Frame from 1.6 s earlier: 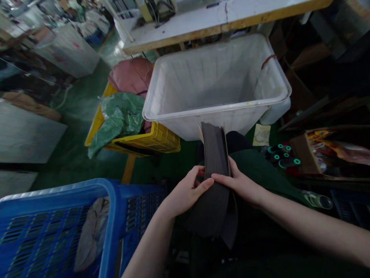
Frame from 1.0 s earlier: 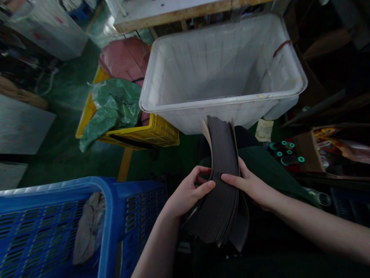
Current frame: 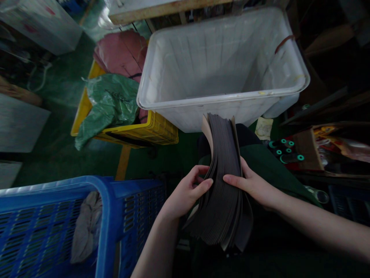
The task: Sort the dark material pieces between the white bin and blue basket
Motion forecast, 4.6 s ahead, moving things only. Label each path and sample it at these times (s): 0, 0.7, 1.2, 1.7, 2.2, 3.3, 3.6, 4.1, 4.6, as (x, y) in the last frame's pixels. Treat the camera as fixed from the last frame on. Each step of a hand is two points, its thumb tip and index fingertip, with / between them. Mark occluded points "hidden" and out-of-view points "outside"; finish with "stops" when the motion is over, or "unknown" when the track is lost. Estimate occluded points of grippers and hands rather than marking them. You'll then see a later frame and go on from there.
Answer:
left hand: (213, 180)/(211, 169) (217, 186)/(212, 181) (216, 186)/(212, 182) (213, 184)/(211, 181) (201, 182)/(198, 159) (219, 194)/(212, 185) (212, 191)/(211, 186) (210, 189)/(218, 190) (226, 197)/(216, 192)

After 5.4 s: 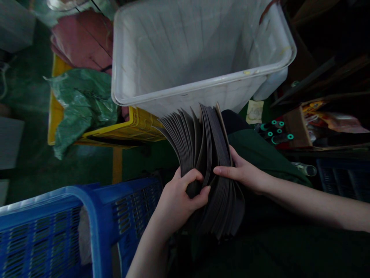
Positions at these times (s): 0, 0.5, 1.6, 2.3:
left hand: (205, 188)/(201, 186) (213, 190)/(211, 186) (219, 193)/(211, 187) (203, 188)/(212, 175)

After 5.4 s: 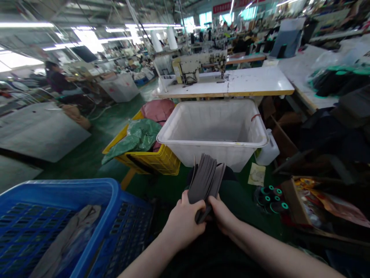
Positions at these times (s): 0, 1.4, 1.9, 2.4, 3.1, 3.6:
stack of dark material pieces: (205, 184) (169, 233) (173, 233) (181, 228) (177, 233) (177, 223)
left hand: (200, 223)/(203, 213) outside outside/(135, 255) outside/(149, 239) (135, 265)/(128, 252) (150, 269)/(129, 245)

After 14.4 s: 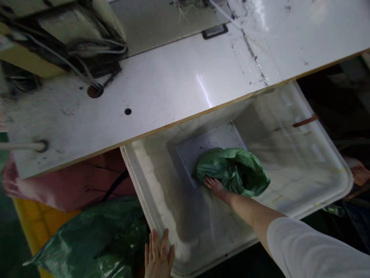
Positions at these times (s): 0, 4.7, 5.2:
green plastic bag: (232, 171) (229, 171) (219, 172)
left hand: (170, 245)/(168, 231) (220, 170)/(219, 171) unknown
right hand: (211, 190)/(205, 187) (233, 175)/(228, 162) (233, 167)/(231, 163)

